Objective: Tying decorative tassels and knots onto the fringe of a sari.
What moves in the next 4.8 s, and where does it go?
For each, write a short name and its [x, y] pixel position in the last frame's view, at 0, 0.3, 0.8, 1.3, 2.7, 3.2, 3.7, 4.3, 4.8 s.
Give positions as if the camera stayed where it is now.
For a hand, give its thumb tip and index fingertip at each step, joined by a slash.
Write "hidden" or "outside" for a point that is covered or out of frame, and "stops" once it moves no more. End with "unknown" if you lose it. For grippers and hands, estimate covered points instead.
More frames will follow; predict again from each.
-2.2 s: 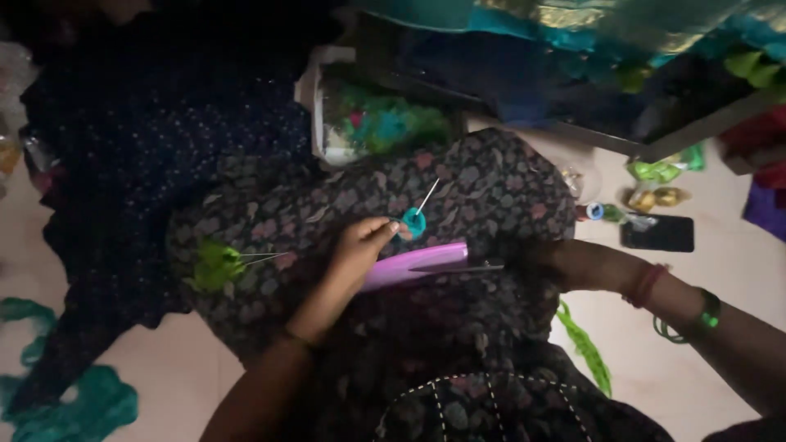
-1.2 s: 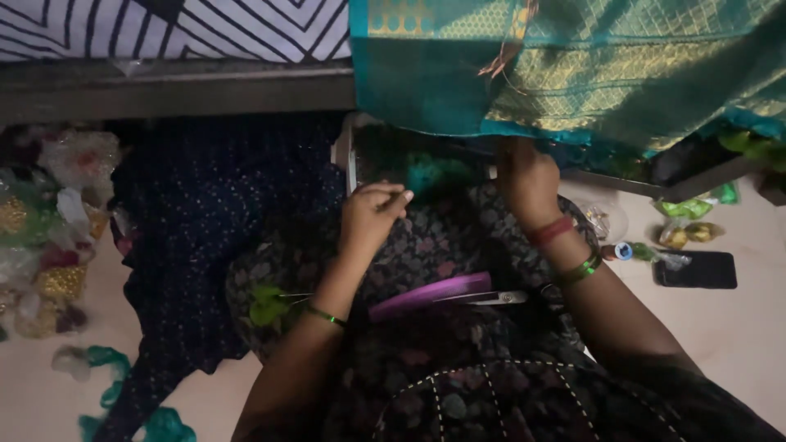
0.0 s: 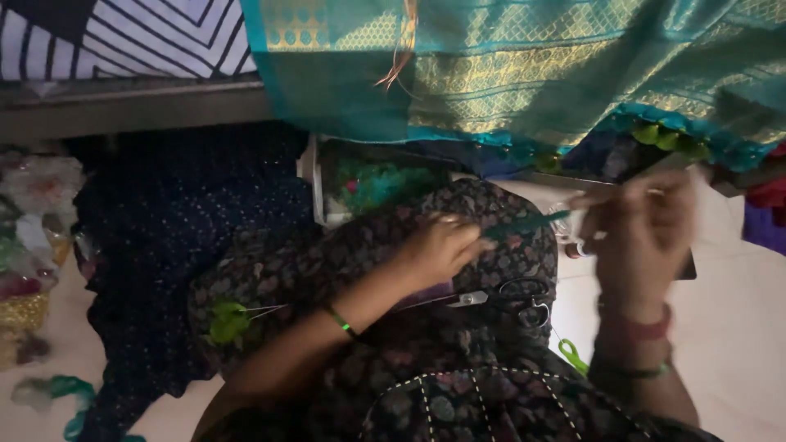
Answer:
black-handled scissors: [474, 297] [474, 297] [474, 297] [474, 297] [474, 297] [474, 297] [474, 300] [506, 287] [654, 220]
needle with teal thread: [526, 225] [528, 233] [532, 246] [537, 261] [201, 376] stops
teal and gold sari: [479, 74] [479, 75] [464, 90] [470, 107] [491, 116] [475, 97] [470, 93] stops
left hand: [478, 248]/[470, 242] [449, 177]/[434, 172] [463, 162]/[462, 153] [462, 160]/[479, 169] [293, 283]/[281, 274] [464, 135]/[476, 150] [472, 132]/[495, 157] [494, 159]/[493, 162] [480, 152]/[485, 160]
right hand: [635, 187]/[636, 192] [629, 207]/[627, 206] [552, 230]/[555, 222] [545, 242]/[549, 235] [383, 269]/[382, 259] [503, 302]/[491, 285] [503, 297]/[488, 281] [552, 297]/[530, 285] [705, 264]/[704, 239]

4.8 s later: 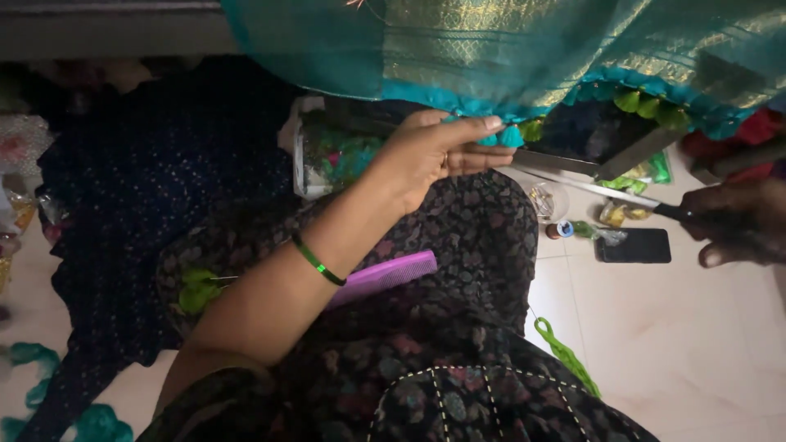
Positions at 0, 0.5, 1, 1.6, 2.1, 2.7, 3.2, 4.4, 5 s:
black-handled scissors: [653, 206] [660, 189] [583, 222] [504, 257] [481, 247] [481, 259] [480, 268] stops
needle with green thread: [199, 286] [199, 286] [199, 286] [199, 286] [199, 286] [208, 293] [286, 244] [433, 205] [472, 195]
needle with green thread: [194, 298] [194, 298] [194, 298] [194, 298] [194, 298] [214, 302] hidden hidden hidden
teal and gold sari: [479, 55] [488, 58] [487, 53] [484, 65] [513, 89] stops
left hand: [488, 120]/[490, 130] [504, 133]/[505, 141] [484, 110]/[490, 125] [476, 129]/[487, 133] [425, 229]/[430, 224] [226, 271]/[227, 265] [299, 242]/[297, 242] [439, 216]/[441, 215] [424, 228]/[422, 212]
right hand: [697, 255]/[699, 230] [701, 243]/[700, 213] unknown

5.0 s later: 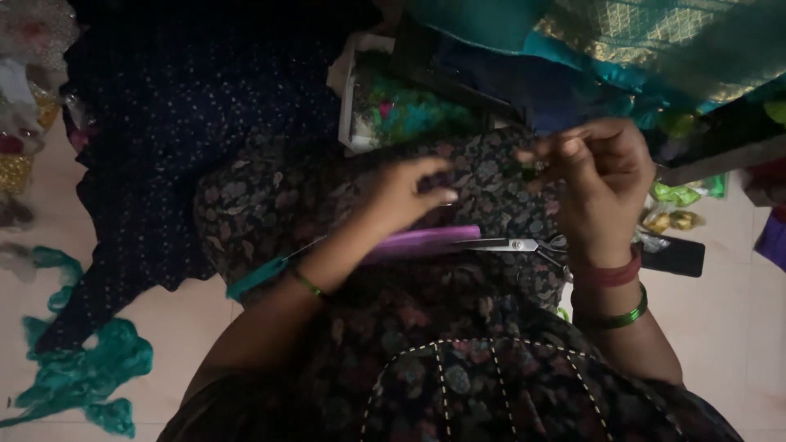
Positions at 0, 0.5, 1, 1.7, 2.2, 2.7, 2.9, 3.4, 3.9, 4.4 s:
needle with green thread: [532, 169] [479, 177] [528, 151] hidden hidden [570, 113] [560, 122] [536, 144] [571, 134] [589, 138]
teal and gold sari: [614, 43] [614, 43] [591, 35] [599, 39] [596, 38] [607, 30] [603, 32] [609, 15] outside [642, 17]
left hand: [457, 199]/[456, 182] [490, 128]/[496, 98] [537, 113]/[536, 125] [550, 134]/[555, 122] [548, 134]/[553, 121] [545, 128]/[549, 154] [551, 133]/[552, 137] [538, 109]/[547, 132] [550, 109]/[569, 111] [531, 133]/[538, 122]
right hand: [568, 137]/[571, 138] [509, 158]/[513, 152] [557, 129]/[554, 131] [564, 134]/[566, 128] [562, 135]/[565, 127] [550, 158]/[563, 143] [629, 151]/[638, 142] [568, 120]/[580, 123] [660, 76]/[671, 81] [619, 185]/[646, 171]

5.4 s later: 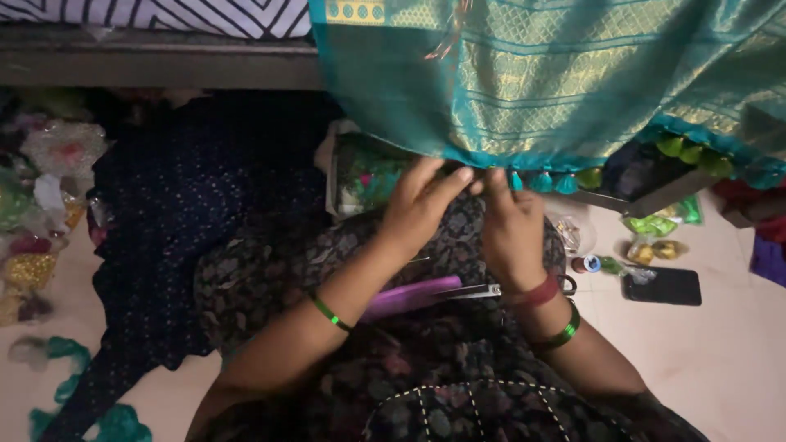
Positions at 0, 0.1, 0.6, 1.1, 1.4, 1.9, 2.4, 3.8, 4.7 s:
needle with green thread: hidden hidden hidden [483, 190] [485, 213] [475, 186] hidden [484, 190] [480, 190]
teal and gold sari: [534, 86] [525, 88] [523, 84] [525, 83] [528, 96] [518, 90] [531, 76] [530, 89] [516, 98]
left hand: [462, 172]/[460, 162] [477, 168]/[479, 179] [468, 184]/[461, 177] [471, 173]/[472, 165] [466, 197]/[478, 186] [468, 186]/[478, 184] [473, 184]/[478, 186] [476, 178]/[484, 187] [472, 173]/[484, 182]
right hand: [497, 173]/[480, 182] [490, 180]/[472, 192] [486, 163]/[476, 156] [509, 215]/[477, 222] [492, 246]/[476, 255] [490, 194]/[480, 178] [487, 187]/[465, 191] [561, 250]/[541, 243] [503, 264]/[499, 210]

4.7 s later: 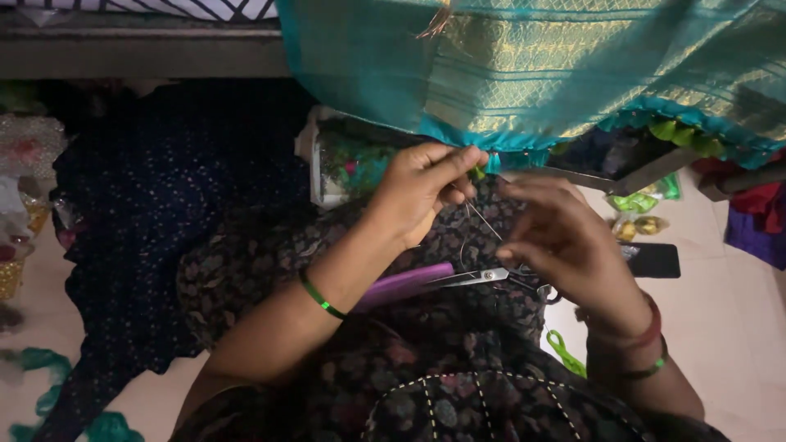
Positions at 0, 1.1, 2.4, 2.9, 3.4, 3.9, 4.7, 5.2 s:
needle with green thread: [478, 172] hidden hidden hidden [480, 161] [481, 159] [483, 156] [474, 158]
teal and gold sari: [516, 74] [541, 31] [551, 49] [540, 58] [526, 71] stops
left hand: [470, 154]/[482, 164] [466, 165]/[472, 160] [471, 163]/[464, 156] [476, 167]/[475, 172] [471, 168]/[471, 164] [458, 168]/[451, 162] [475, 165]/[474, 159] [461, 150]/[456, 158]
right hand: [504, 249]/[499, 193] [463, 160]/[434, 143] [486, 151]/[465, 139] [491, 172]/[501, 158] [512, 180]/[498, 171] [496, 177]/[462, 156] [495, 156]/[497, 158] [488, 155]/[484, 159]

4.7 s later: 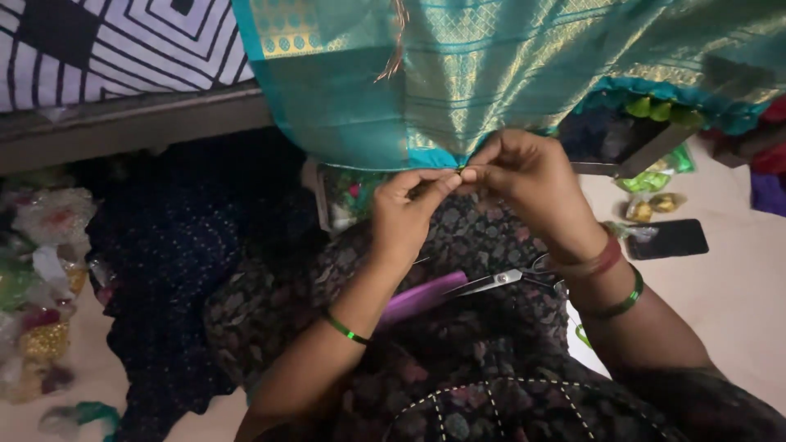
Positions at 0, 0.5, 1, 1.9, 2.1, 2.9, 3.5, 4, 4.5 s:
needle with green thread: [461, 171] [452, 174] [444, 177] hidden hidden hidden [445, 185] [449, 177] [453, 178]
teal and gold sari: [485, 80] [486, 85] [480, 86] [475, 84] [473, 84] [474, 82] [473, 80] [467, 87] [465, 87]
left hand: [455, 180]/[454, 174] [436, 169]/[434, 176] [426, 172]/[416, 171] [450, 186]/[451, 178] [444, 187]/[442, 179] [434, 186]/[433, 177] [434, 213]/[438, 203] [446, 197]/[444, 181] [423, 189]/[434, 173]
right hand: [471, 170]/[474, 171] [465, 169]/[462, 173] [465, 173]/[463, 173] [476, 196]/[472, 185] [477, 183]/[465, 170] [461, 179]/[451, 166] [467, 164]/[460, 160] [463, 189]/[466, 184] [467, 187]/[469, 179]

